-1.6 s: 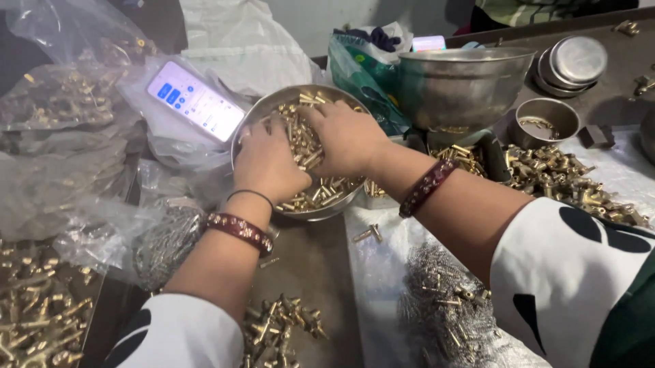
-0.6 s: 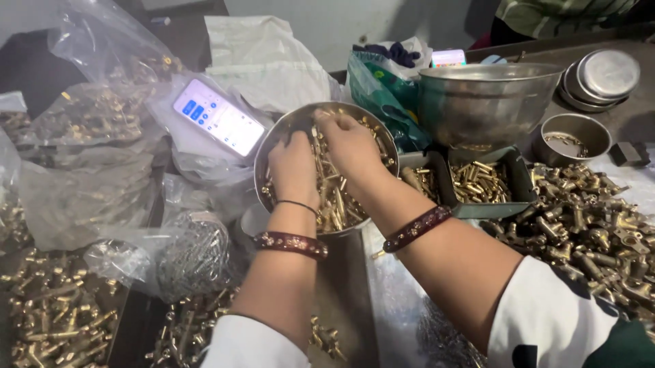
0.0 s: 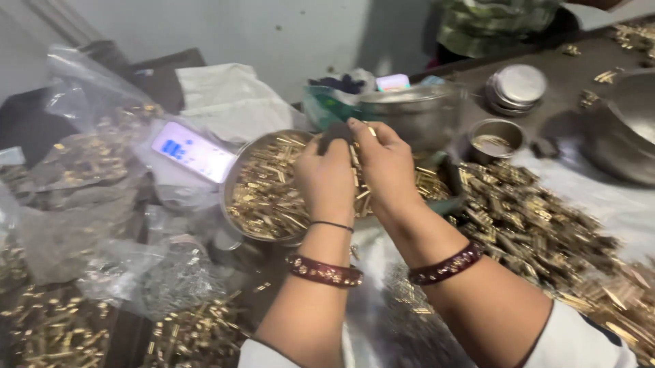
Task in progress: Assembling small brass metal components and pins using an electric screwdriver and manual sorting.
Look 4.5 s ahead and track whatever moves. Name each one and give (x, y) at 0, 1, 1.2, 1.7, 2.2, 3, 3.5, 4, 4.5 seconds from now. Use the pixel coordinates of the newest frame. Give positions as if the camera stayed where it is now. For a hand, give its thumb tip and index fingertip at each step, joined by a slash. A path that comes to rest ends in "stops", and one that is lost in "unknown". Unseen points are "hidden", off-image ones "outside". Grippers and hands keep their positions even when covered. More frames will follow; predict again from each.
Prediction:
handful of brass tubes: hidden hidden hidden hidden hidden (286, 203) (278, 197) (274, 182) (288, 170)
left hand: (336, 138)/(339, 141) (437, 244)/(454, 211) (284, 217)/(281, 187) (275, 204)/(244, 168) (276, 194)/(274, 167) (287, 239)/(277, 179) (289, 224)/(266, 176) (274, 201)/(269, 171) (274, 173)/(280, 162)
right hand: (354, 122)/(348, 126) outside/(653, 239) (518, 260)/(508, 248) (285, 175)/(292, 140) (288, 196)/(277, 179) (313, 235)/(285, 189) (301, 225)/(277, 179) (290, 214)/(268, 162) (288, 193)/(283, 151)

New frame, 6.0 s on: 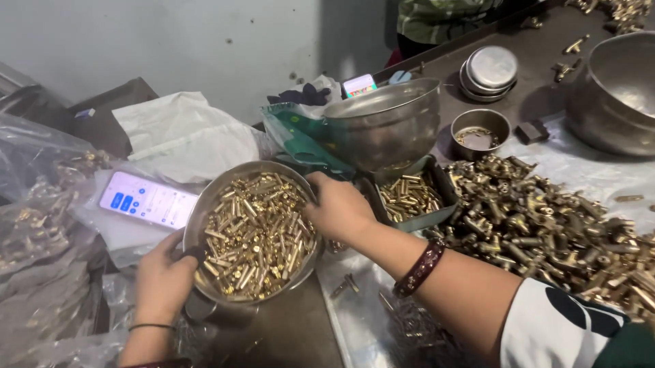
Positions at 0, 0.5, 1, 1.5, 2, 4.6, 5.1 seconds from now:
wide steel bowl of brass tubes: (254, 233) (303, 290) outside stops
small steel bowl of brass pins: hidden hidden (291, 246) (284, 246) (292, 225) (574, 334) (580, 356)
left hand: (194, 259)/(186, 234) (148, 330)/(145, 283) unknown
right hand: (310, 209)/(311, 182) (388, 284)/(373, 239) (383, 301)/(379, 293) (310, 263)/(312, 280) (383, 248)/(366, 255) outside/(638, 292) outside/(606, 304)

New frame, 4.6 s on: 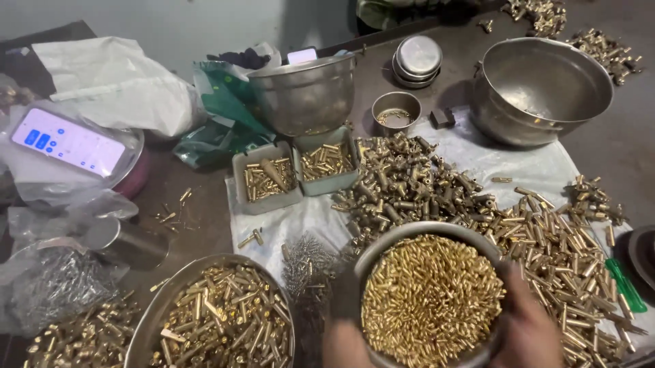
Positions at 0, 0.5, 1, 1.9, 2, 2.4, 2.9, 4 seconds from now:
small steel bowl of brass pins: (430, 296) (432, 314) (407, 325) (404, 297) (398, 275) (396, 280) (406, 291) (347, 289)
right hand: (516, 270)/(491, 267) (503, 273)/(470, 277) (475, 288)/(456, 284) (443, 247)/(438, 232) (441, 242)/(435, 226) (440, 245)/(427, 224) (456, 243)/(435, 230) (484, 227)/(437, 218)

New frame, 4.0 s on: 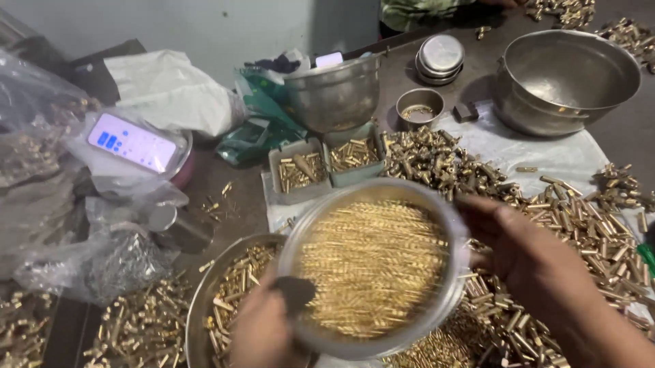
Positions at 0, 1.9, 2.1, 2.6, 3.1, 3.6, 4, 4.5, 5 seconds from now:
wide steel bowl of brass tubes: (241, 302) (250, 255) (211, 199) (212, 190) (200, 167) stops
small steel bowl of brass pins: (370, 268) (222, 181) hidden hidden hidden hidden hidden hidden hidden
right hand: (503, 207)/(457, 202) (309, 243)/(296, 205) (265, 166)/(259, 136) (276, 151)/(281, 137) (503, 299)/(496, 278) (477, 299)/(461, 270) (492, 270)/(481, 236) (417, 263)/(405, 248) (422, 266)/(413, 251)

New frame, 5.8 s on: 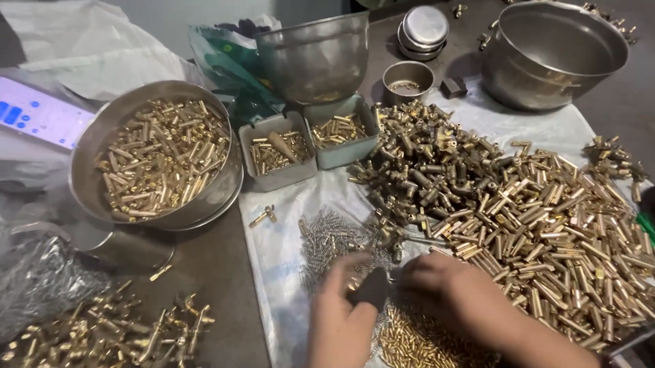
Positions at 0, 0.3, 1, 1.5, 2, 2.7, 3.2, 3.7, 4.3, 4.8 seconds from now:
flanged brass valve body: hidden (380, 288) (415, 318) (383, 293) (420, 317) hidden hidden hidden hidden hidden
left hand: (372, 311)/(378, 263) (371, 315)/(383, 268) (416, 334)/(418, 295) (393, 314)/(397, 279) (416, 341)/(423, 302) unknown
right hand: (423, 289)/(407, 270) (417, 301)/(398, 274) (434, 316)/(428, 303) (447, 244)/(438, 221) (443, 295)/(438, 284) (438, 293)/(430, 272) (435, 304)/(415, 287) (439, 311)/(435, 292) (419, 329)/(415, 308) (427, 308)/(425, 295)

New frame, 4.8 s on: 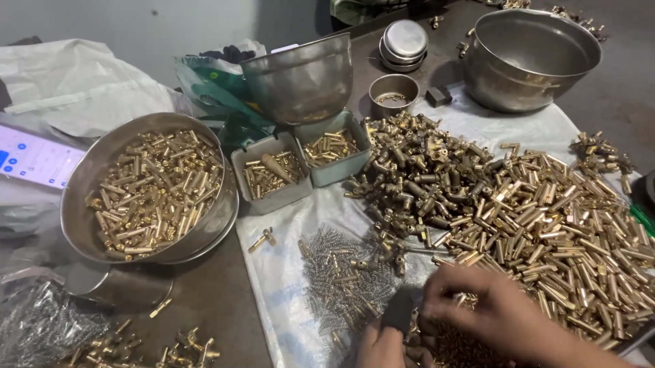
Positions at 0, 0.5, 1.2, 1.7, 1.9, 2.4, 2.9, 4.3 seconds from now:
flanged brass valve body: hidden hidden (400, 308) (406, 325) (409, 327) (385, 304) (413, 315) (368, 314)
left hand: (404, 297)/(415, 325) (390, 311)/(386, 281) (406, 328)/(404, 306) (421, 339)/(417, 306) (421, 343)/(416, 310) (402, 319)/(404, 289) (427, 340)/(424, 313) (359, 285)/(382, 308)
right hand: (434, 315)/(431, 301) (403, 284)/(397, 265) (427, 296)/(423, 263) (429, 330)/(424, 314) (432, 336)/(430, 324) (476, 250)/(475, 233) (445, 297)/(428, 279) (411, 309)/(404, 297)

